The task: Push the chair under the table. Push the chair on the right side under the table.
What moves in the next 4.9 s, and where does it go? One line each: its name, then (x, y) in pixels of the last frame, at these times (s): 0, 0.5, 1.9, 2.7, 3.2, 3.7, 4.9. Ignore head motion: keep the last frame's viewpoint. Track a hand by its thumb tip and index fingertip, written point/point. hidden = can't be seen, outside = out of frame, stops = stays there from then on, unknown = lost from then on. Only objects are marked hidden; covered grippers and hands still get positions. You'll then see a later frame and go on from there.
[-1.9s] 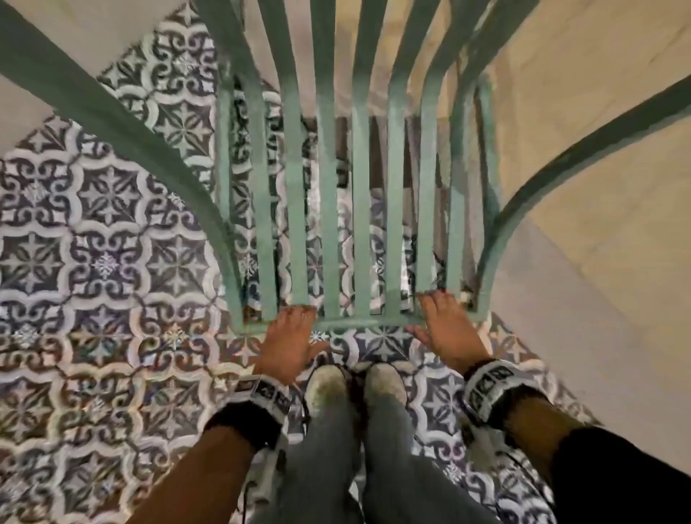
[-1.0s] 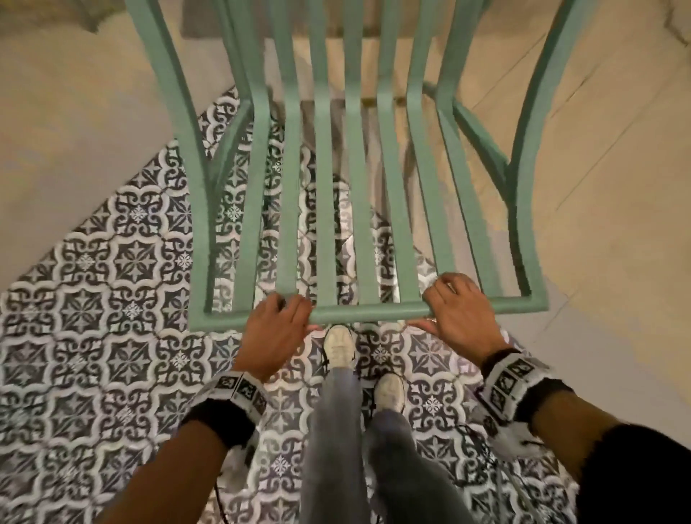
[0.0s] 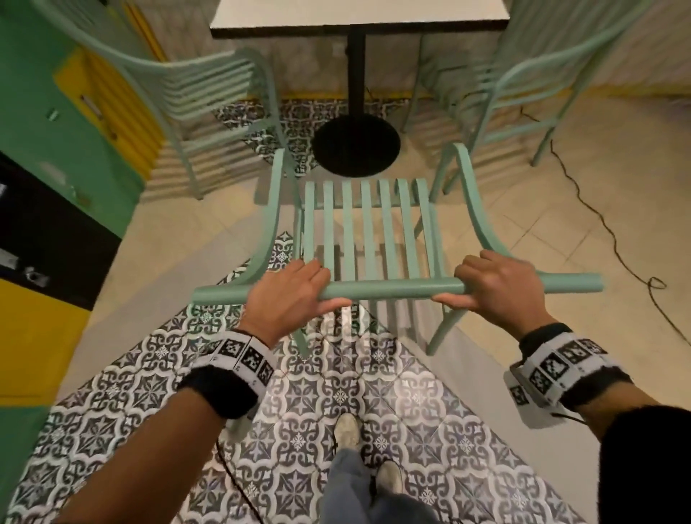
mint green slatted armchair: (367, 243) (367, 222) (351, 193) stops
mint green slatted armchair: (507, 76) (507, 76) (507, 76) (507, 76) (507, 76) (532, 52) (529, 5)
left hand: (349, 291)/(313, 293) (343, 223)/(304, 237) unknown
right hand: (433, 286)/(471, 290) (419, 223)/(454, 233) unknown

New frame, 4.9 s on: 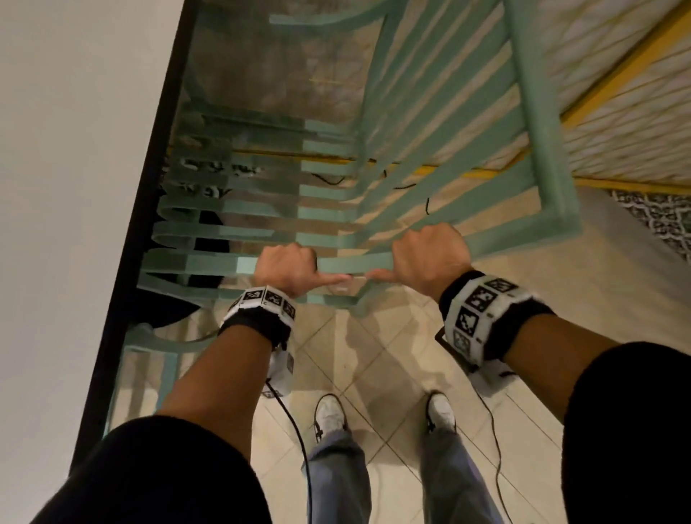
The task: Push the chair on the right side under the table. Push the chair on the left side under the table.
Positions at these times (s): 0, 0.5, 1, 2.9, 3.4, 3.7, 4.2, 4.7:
mint green slatted armchair: (351, 178) (348, 171) (336, 188) stops

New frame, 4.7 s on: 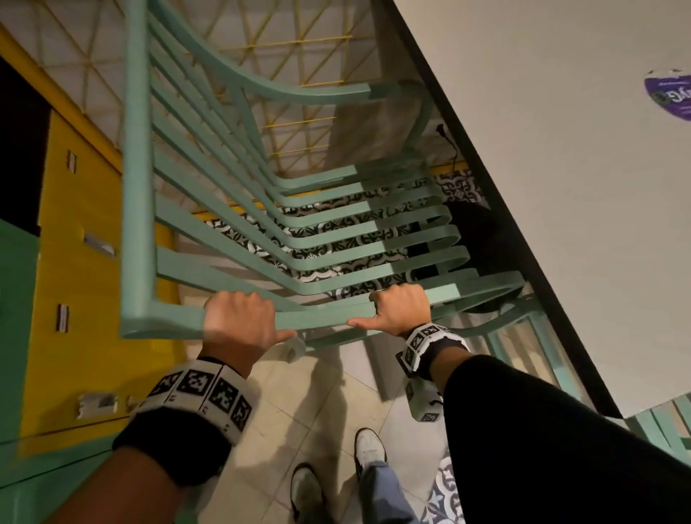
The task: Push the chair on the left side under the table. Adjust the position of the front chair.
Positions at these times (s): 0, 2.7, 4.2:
mint green slatted armchair: (551, 351) (551, 351) outside
mint green slatted armchair: (297, 221) outside outside

